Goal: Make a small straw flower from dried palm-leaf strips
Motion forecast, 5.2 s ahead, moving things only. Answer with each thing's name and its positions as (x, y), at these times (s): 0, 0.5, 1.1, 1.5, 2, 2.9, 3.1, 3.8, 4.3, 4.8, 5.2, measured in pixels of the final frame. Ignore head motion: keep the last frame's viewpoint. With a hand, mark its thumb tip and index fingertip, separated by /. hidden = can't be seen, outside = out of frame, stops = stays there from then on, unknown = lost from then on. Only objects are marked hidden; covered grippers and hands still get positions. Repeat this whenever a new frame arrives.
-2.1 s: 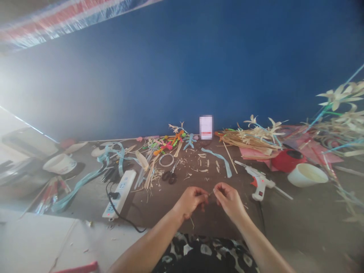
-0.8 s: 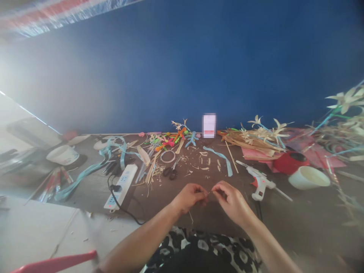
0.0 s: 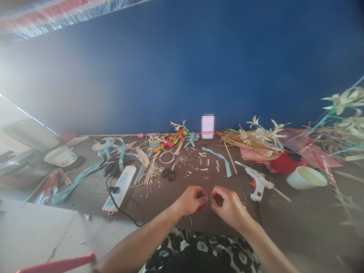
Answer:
thin flower stem: (196, 206) (196, 204) (197, 203) (197, 203) (198, 206) (199, 205) (197, 203) (187, 189) (191, 193) stops
small palm-leaf petal: hidden hidden hidden hidden hidden hidden hidden (201, 171) (205, 175) (206, 180) (210, 181)
left hand: (208, 199)/(208, 202) (207, 191)/(208, 194) (209, 188)/(209, 191) (210, 190)/(210, 191) (210, 193)/(212, 197) (212, 192)/(212, 195) (212, 192)/(213, 195) (194, 175)/(195, 176) (199, 176)/(200, 177) (203, 179)/(203, 180) (202, 179)/(203, 180)
right hand: (217, 200)/(215, 203) (219, 190)/(215, 186) (214, 189)/(210, 189) (214, 190)/(208, 188) (215, 190)/(213, 192) (213, 188)/(212, 191) (213, 187)/(213, 191) (206, 170)/(207, 171) (210, 177)/(206, 178) (210, 182)/(210, 181) (212, 182)/(214, 184)

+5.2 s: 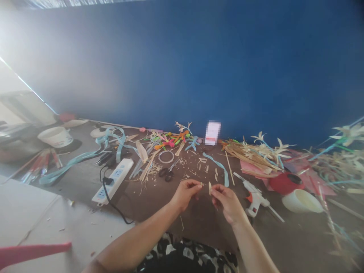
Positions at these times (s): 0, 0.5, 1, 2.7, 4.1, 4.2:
white hot glue gun: (257, 198) (257, 198) (257, 198) hidden (231, 205) (233, 203)
small palm-leaf petal: (210, 188) (207, 185) (206, 184) (196, 180) (199, 183) (199, 183)
left hand: (203, 186)/(203, 186) (207, 191)/(206, 187) (205, 189)/(204, 188) (196, 185)/(194, 185) (199, 190)/(198, 188) (199, 190)/(199, 189)

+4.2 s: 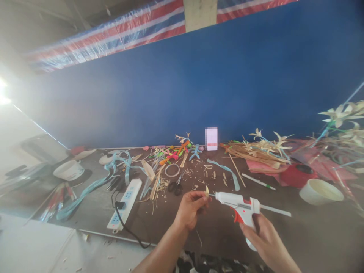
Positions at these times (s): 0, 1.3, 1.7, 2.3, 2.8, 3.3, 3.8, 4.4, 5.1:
white hot glue gun: (243, 206) (243, 207) (242, 205) (279, 196) (274, 194) (274, 198) stops
thin flower stem: (197, 214) (198, 214) (198, 214) (200, 212) (200, 213) (202, 216) (203, 217) stops
small palm-leaf petal: (207, 191) (208, 192) (209, 192) (210, 191) (209, 191) (214, 196) (215, 199) (216, 201) (216, 203)
left hand: (208, 198)/(208, 197) (209, 199)/(209, 198) (210, 199)/(210, 198) (211, 197)/(210, 197) (211, 197)/(210, 196) (216, 202)/(216, 201) (218, 204)/(217, 204) (216, 205)/(216, 204) (213, 201)/(216, 203)
right hand: (241, 220)/(239, 216) (242, 221)/(239, 215) (241, 222)/(240, 217) (271, 199)/(272, 200) (271, 204)/(272, 202) (232, 199)/(227, 197) (220, 198)/(215, 199) (221, 198)/(218, 201) (222, 199)/(217, 201)

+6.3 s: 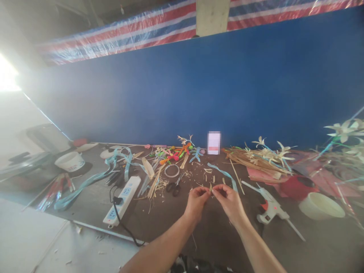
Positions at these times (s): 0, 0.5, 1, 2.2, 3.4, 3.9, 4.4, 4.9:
small palm-leaf petal: (210, 190) (213, 188) (207, 187) (207, 193) (198, 184) stops
left hand: (212, 192)/(211, 192) (214, 193)/(214, 193) (210, 192)/(209, 192) (208, 198)/(208, 197) (200, 190)/(202, 189) stops
right hand: (215, 190)/(213, 191) (215, 189)/(215, 191) (214, 193)/(213, 192) (209, 200)/(209, 197) (231, 186)/(227, 184) (235, 190)/(225, 183) (229, 191)/(220, 187) (227, 192)/(222, 184)

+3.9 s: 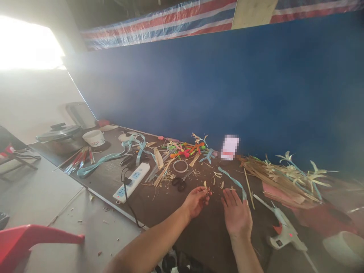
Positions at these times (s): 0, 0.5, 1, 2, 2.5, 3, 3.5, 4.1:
small palm-leaf petal: (205, 185) (205, 185) (205, 187) (204, 186) (204, 185) (204, 186) (204, 186) (214, 185)
right hand: (246, 201)/(235, 191) (239, 199)/(229, 193) (236, 200)/(231, 190) (218, 197)/(216, 195) (244, 199)/(226, 186) (242, 198)/(223, 185) (239, 197)/(220, 186) (223, 191)/(222, 190)

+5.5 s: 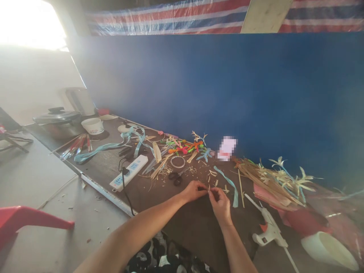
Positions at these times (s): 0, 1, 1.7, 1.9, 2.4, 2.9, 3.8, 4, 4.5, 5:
small palm-leaf petal: (209, 189) (209, 189) (209, 189) (207, 184) stops
thin palm-leaf sliver: (226, 190) (226, 190) (226, 191) (226, 191) (219, 188) (211, 188) stops
right hand: (211, 192)/(211, 191) (210, 193)/(210, 193) (220, 189)/(217, 190) (229, 188)/(229, 187) (223, 190)/(223, 191) (214, 189)/(212, 189) (209, 188)/(209, 187) stops

